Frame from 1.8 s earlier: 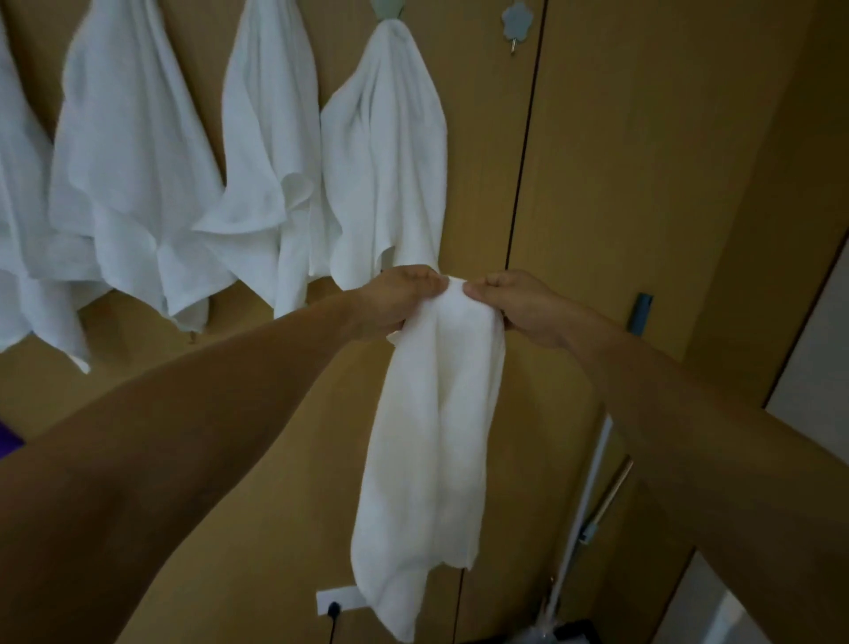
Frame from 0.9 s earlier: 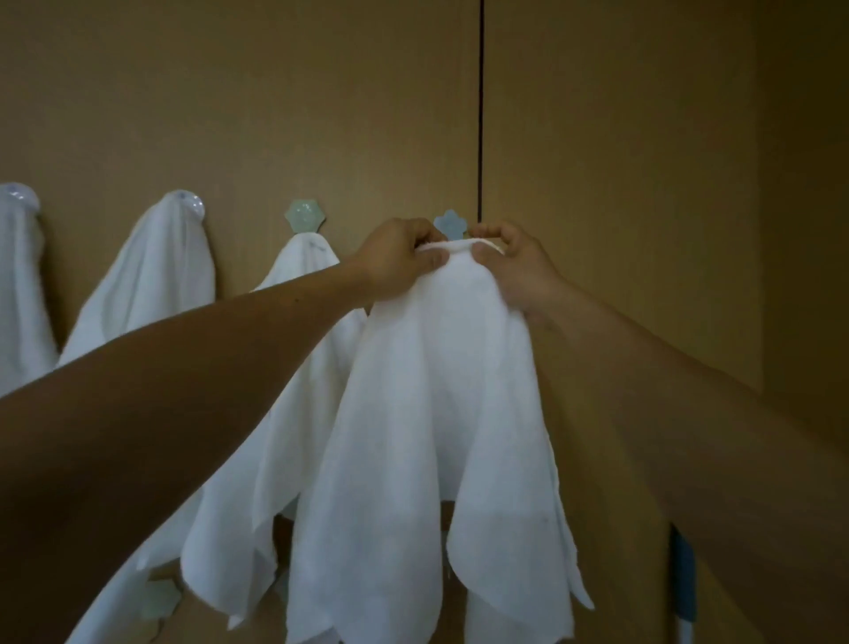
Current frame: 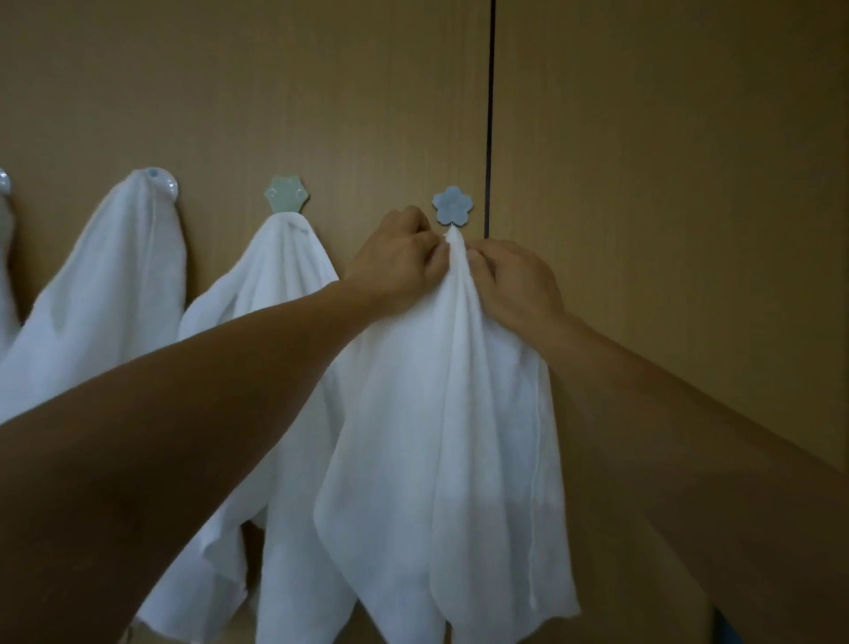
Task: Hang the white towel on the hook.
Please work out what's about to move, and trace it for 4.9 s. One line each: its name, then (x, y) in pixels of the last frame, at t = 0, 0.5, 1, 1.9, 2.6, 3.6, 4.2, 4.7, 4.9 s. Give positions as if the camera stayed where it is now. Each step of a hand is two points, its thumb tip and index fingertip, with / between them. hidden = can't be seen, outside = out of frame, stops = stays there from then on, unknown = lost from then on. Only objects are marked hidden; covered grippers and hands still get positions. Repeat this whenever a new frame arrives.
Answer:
large white towel: (451, 445) (448, 454) (450, 464) (464, 454) (449, 457) (398, 490) stops
left hand: (446, 243)/(429, 253) (415, 277)/(416, 278) (413, 283)/(411, 290) (436, 263)/(439, 233) (428, 264)/(437, 226) (389, 478)/(387, 406) outside unknown
right hand: (474, 250)/(465, 246) (494, 263)/(482, 228) (465, 286)/(477, 253) (465, 251)/(466, 236) (469, 236)/(463, 242) (447, 454)/(494, 400) outside unknown

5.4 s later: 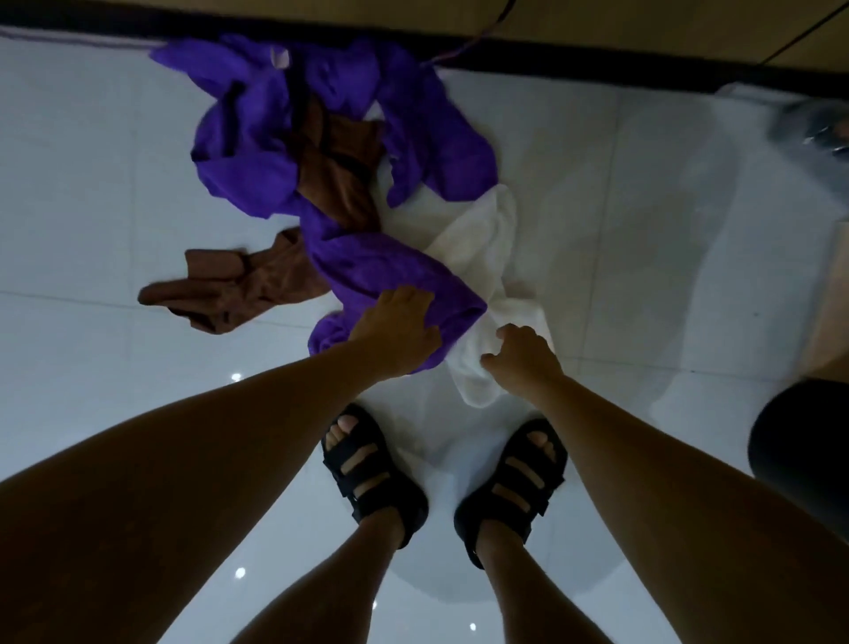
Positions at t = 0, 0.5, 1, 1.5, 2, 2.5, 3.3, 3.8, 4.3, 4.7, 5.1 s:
small white towel: (488, 292) (482, 288) (624, 36) hidden hidden hidden hidden hidden hidden hidden hidden
left hand: (439, 324)/(425, 292) (433, 341)/(425, 295) unknown
right hand: (484, 356)/(501, 335) (524, 324)/(529, 326) unknown

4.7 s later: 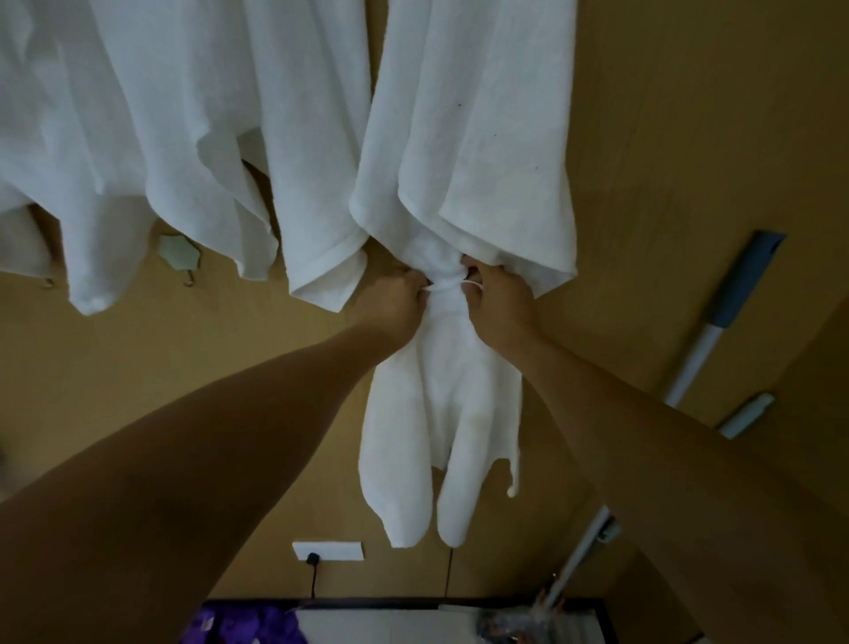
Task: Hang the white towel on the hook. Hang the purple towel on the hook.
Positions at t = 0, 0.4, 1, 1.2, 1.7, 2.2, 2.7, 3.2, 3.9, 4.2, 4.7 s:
small white towel: (444, 405) (441, 420) (430, 465) (451, 441) (453, 378) (445, 384) (443, 412) (444, 410) (463, 396) stops
left hand: (420, 283)/(423, 289) (424, 309)/(431, 303) (451, 340)/(451, 344) (463, 287)/(469, 283) (441, 237)/(451, 222) (434, 284)/(430, 272) (458, 308)/(448, 293) (452, 294)/(445, 312) (402, 396)/(387, 353) (283, 493)/(282, 454) outside
right hand: (466, 283)/(465, 266) (446, 304)/(433, 264) (479, 352)/(478, 362) (491, 302)/(477, 304) (481, 252)/(491, 237) (482, 280)/(483, 285) (466, 289)/(474, 296) (475, 284)/(477, 291) (451, 362)/(474, 347) (286, 509)/(312, 494) outside

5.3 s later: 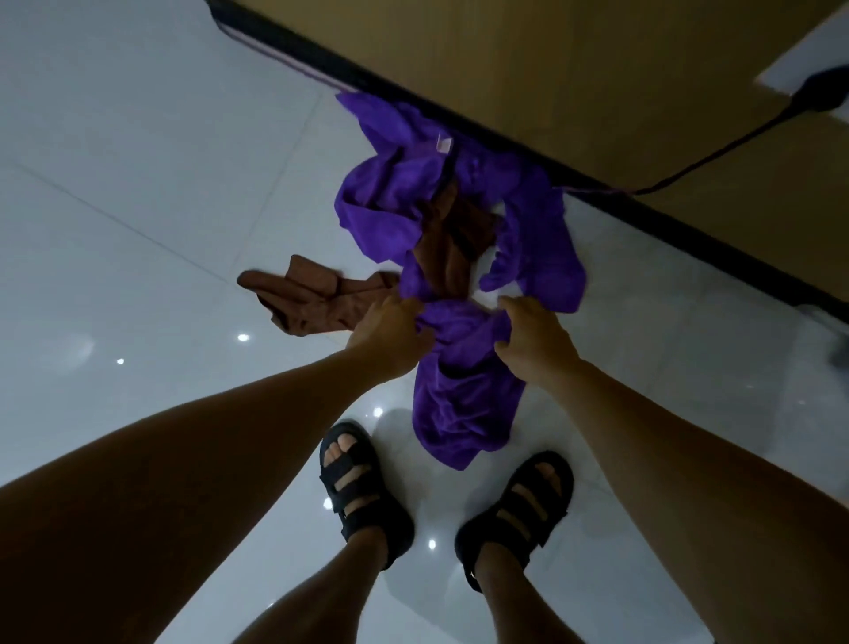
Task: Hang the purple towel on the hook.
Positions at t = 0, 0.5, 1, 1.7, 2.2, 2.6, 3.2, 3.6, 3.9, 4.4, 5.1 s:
left hand: (434, 330)/(426, 319) (450, 370)/(443, 324) unknown
right hand: (498, 340)/(504, 296) (467, 340)/(483, 337) unknown

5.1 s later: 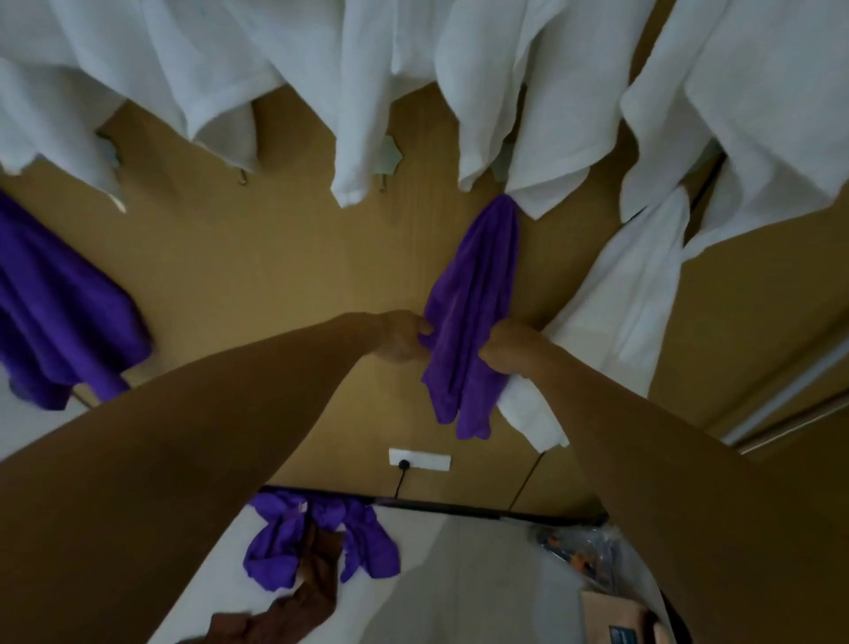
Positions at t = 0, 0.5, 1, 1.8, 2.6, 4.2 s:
purple towel: (275, 551) (275, 551) (275, 551) (273, 549) (177, 500) (273, 380)
left hand: (429, 355)/(428, 336) (270, 428)/(270, 404) (185, 535)/(192, 518) (238, 594)/(235, 577) (161, 482)/(166, 481) (303, 279)/(280, 296)
right hand: (484, 343)/(497, 352) (309, 431)/(331, 409) (217, 536)/(234, 520) (269, 581)/(274, 577) (193, 452)/(204, 455) (324, 271)/(335, 280)

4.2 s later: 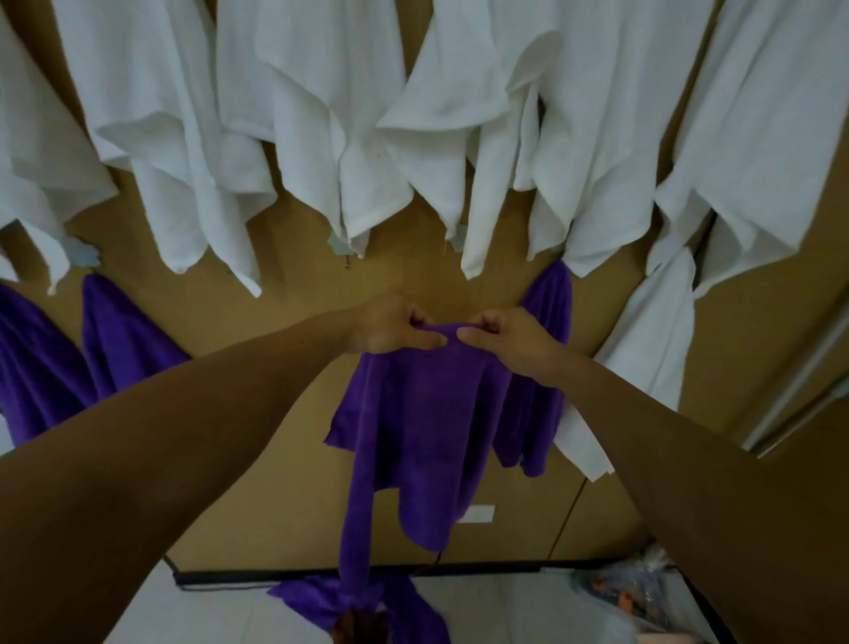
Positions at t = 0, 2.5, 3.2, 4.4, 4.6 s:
purple towel: (418, 425) (463, 378) (452, 364) hidden hidden
left hand: (450, 337)/(432, 352) (444, 309)/(440, 312) (379, 419)/(358, 388) (332, 632)/(321, 623) (339, 629)/(333, 625)
right hand: (459, 330)/(459, 337) (478, 299)/(470, 305) (426, 420)/(433, 401) (361, 616)/(363, 594) (366, 617)/(364, 594)

